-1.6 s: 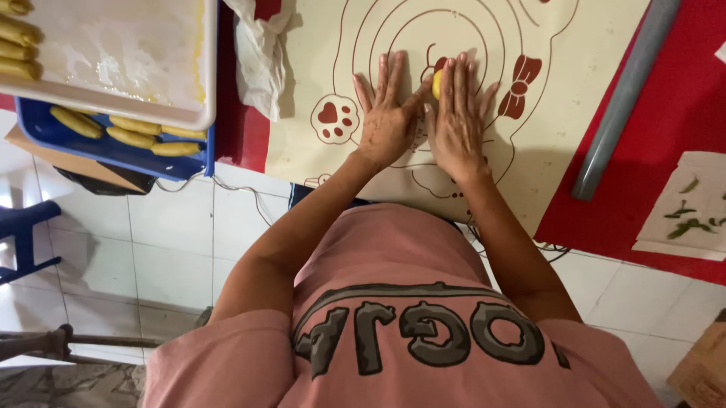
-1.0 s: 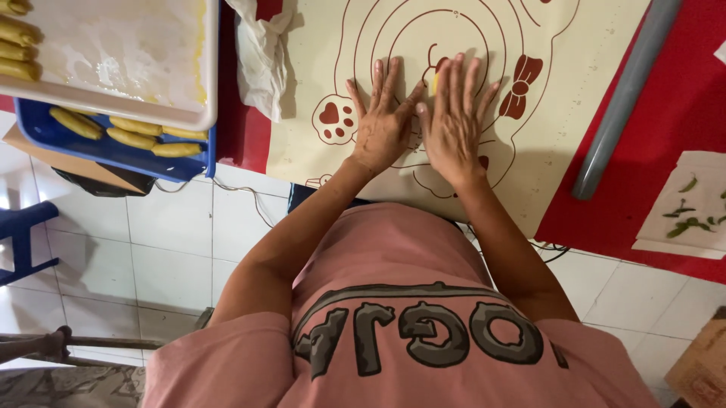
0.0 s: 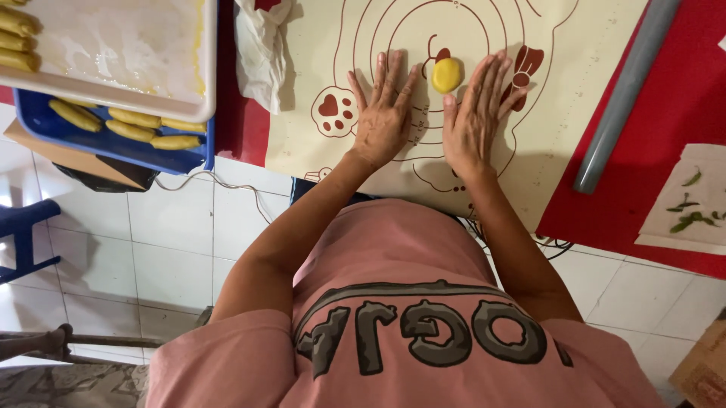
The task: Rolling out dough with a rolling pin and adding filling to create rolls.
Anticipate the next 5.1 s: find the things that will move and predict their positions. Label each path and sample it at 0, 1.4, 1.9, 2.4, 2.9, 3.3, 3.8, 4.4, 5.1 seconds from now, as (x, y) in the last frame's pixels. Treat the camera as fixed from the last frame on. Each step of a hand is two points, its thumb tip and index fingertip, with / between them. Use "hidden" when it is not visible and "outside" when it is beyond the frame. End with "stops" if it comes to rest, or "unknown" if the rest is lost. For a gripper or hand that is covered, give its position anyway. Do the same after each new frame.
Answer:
gray rolling pin: (626, 88) (652, 83) (490, 79) (484, 86) (470, 121) (451, 138) (462, 95) (465, 60) (471, 39)
left hand: (404, 106)/(416, 66) (448, 120)/(462, 77) (448, 48)/outside (439, 70)/(441, 18) (417, 134)/(421, 86) (395, 155)/(400, 115) (411, 116)/(421, 72) (424, 63)/(428, 14) (432, 13)/outside
right hand: (448, 93)/(489, 58) (624, 103)/(686, 70) (476, 89)/(482, 45) (472, 99)/(472, 58) (459, 141)/(446, 113) (445, 141)/(445, 111) (454, 103)/(470, 65) (461, 46)/(472, 12) (463, 70)/(483, 40)

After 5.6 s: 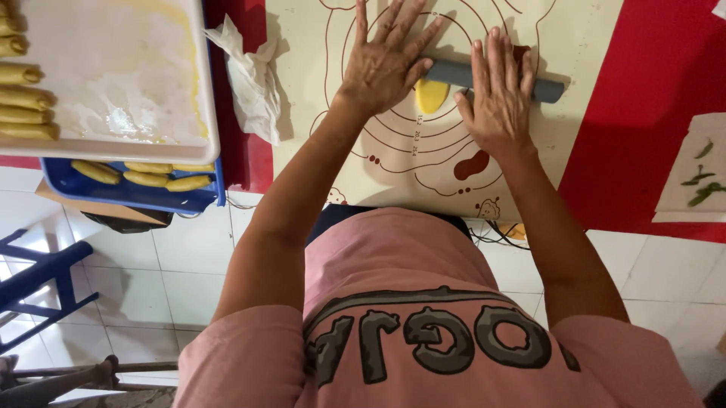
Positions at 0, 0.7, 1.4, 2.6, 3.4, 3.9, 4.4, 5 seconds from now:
gray rolling pin: (465, 75) (467, 105) (466, 128) (461, 79) (474, 52) (466, 70) (458, 97) (459, 119)
left hand: (431, 58)/(438, 15) (425, 126)/(434, 82) (415, 166)/(420, 121) (425, 90)/(430, 42) (434, 23)/outside (435, 44)/outside (422, 101)/(432, 57) (422, 146)/(426, 100)
right hand: (456, 93)/(481, 41) (458, 138)/(471, 106) (468, 146)/(475, 124) (467, 62)/(481, 21) (477, 65)/(480, 30) (464, 86)/(473, 47) (485, 121)/(470, 82) (475, 144)/(481, 102)

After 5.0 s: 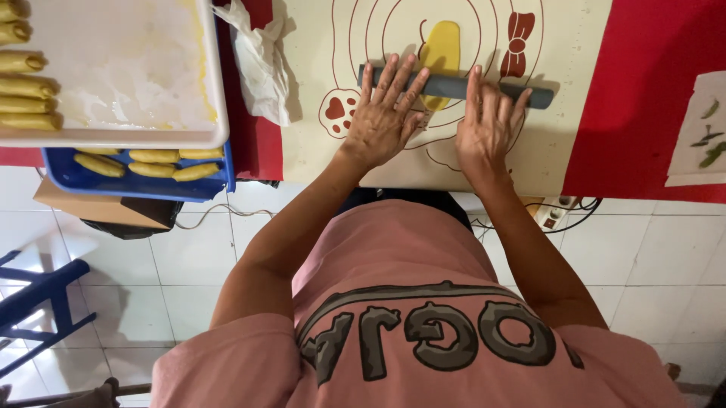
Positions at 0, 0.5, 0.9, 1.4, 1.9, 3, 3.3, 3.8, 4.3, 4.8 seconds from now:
gray rolling pin: (456, 87) (456, 102) (450, 111) (448, 116) (447, 81) (459, 28) (463, 33) (452, 62) (450, 91) (453, 115)
left hand: (422, 114)/(425, 69) (419, 143)/(421, 99) (415, 143)/(420, 96) (401, 138)/(419, 105) (420, 91)/(428, 43) outside outside (423, 41)/outside (418, 111)/(420, 67) (417, 158)/(419, 112)
right hand: (472, 114)/(477, 70) (477, 134)/(472, 101) (464, 130)/(463, 118) (473, 127)/(464, 116) (449, 97)/(466, 59) (473, 19)/outside (471, 53)/(478, 18) (462, 80)/(469, 41) (476, 117)/(469, 90) (475, 143)/(475, 107)

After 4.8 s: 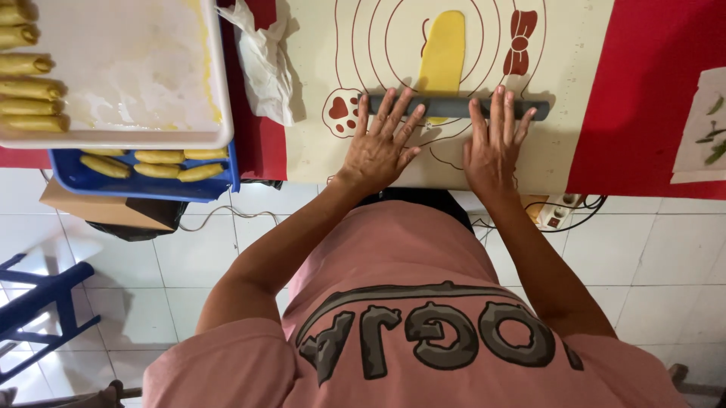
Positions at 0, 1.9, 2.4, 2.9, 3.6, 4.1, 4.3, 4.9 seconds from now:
gray rolling pin: (454, 108) (453, 38) (460, 25) (467, 11) (455, 86) (454, 110) (454, 120) (445, 152)
left hand: (419, 150)/(421, 105) (428, 39)/outside unknown
right hand: (476, 135)/(475, 100) (463, 39)/outside unknown

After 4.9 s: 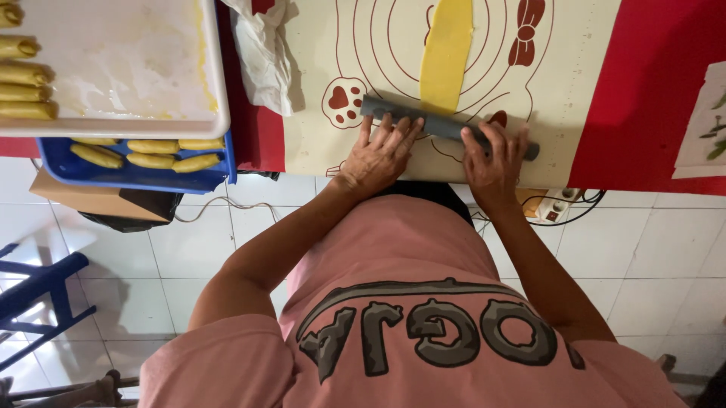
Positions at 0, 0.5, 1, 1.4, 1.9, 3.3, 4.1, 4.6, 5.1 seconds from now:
gray rolling pin: (449, 128) (451, 112) (479, 16) outside hidden (476, 99) (464, 139) (415, 67) (314, 36)
left hand: (409, 156)/(418, 119) (401, 132)/(422, 100) (422, 118)/(437, 78) (431, 123)/(444, 77) (428, 116)/(442, 73) (432, 125)/(435, 83) (421, 161)/(429, 130) (363, 112)/(360, 86) (306, 84)/(288, 61)
right hand: (472, 146)/(467, 129) (473, 132)/(472, 112) (502, 43)/(503, 11) (511, 3)/outside outside (495, 127)/(499, 89) (484, 158)/(483, 140) (479, 113)/(477, 95) (450, 140)/(454, 122)

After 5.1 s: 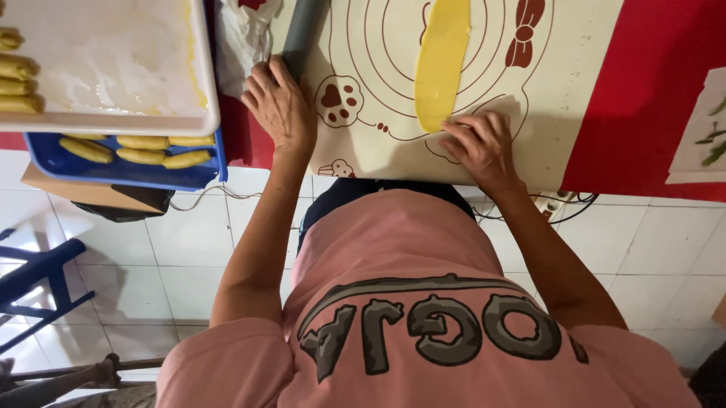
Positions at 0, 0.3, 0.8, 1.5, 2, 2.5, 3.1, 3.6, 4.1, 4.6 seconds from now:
left hand: (295, 83)/(275, 60) (310, 83)/(274, 50) (425, 139)/(426, 111) (434, 84)/(425, 74) (433, 76)/(422, 57) (433, 71)/(423, 58) (433, 64)/(425, 62) (433, 59)/(426, 59) (430, 53)/(424, 42) (437, 16)/outside
right hand: (442, 141)/(446, 124) (435, 138)/(434, 129) (437, 123)/(444, 120) (450, 81)/(459, 70) (450, 73)/(459, 71) (450, 69)/(455, 65) (455, 67)/(459, 66) (456, 68)/(460, 64) (465, 54)/(461, 41) (464, 3)/outside

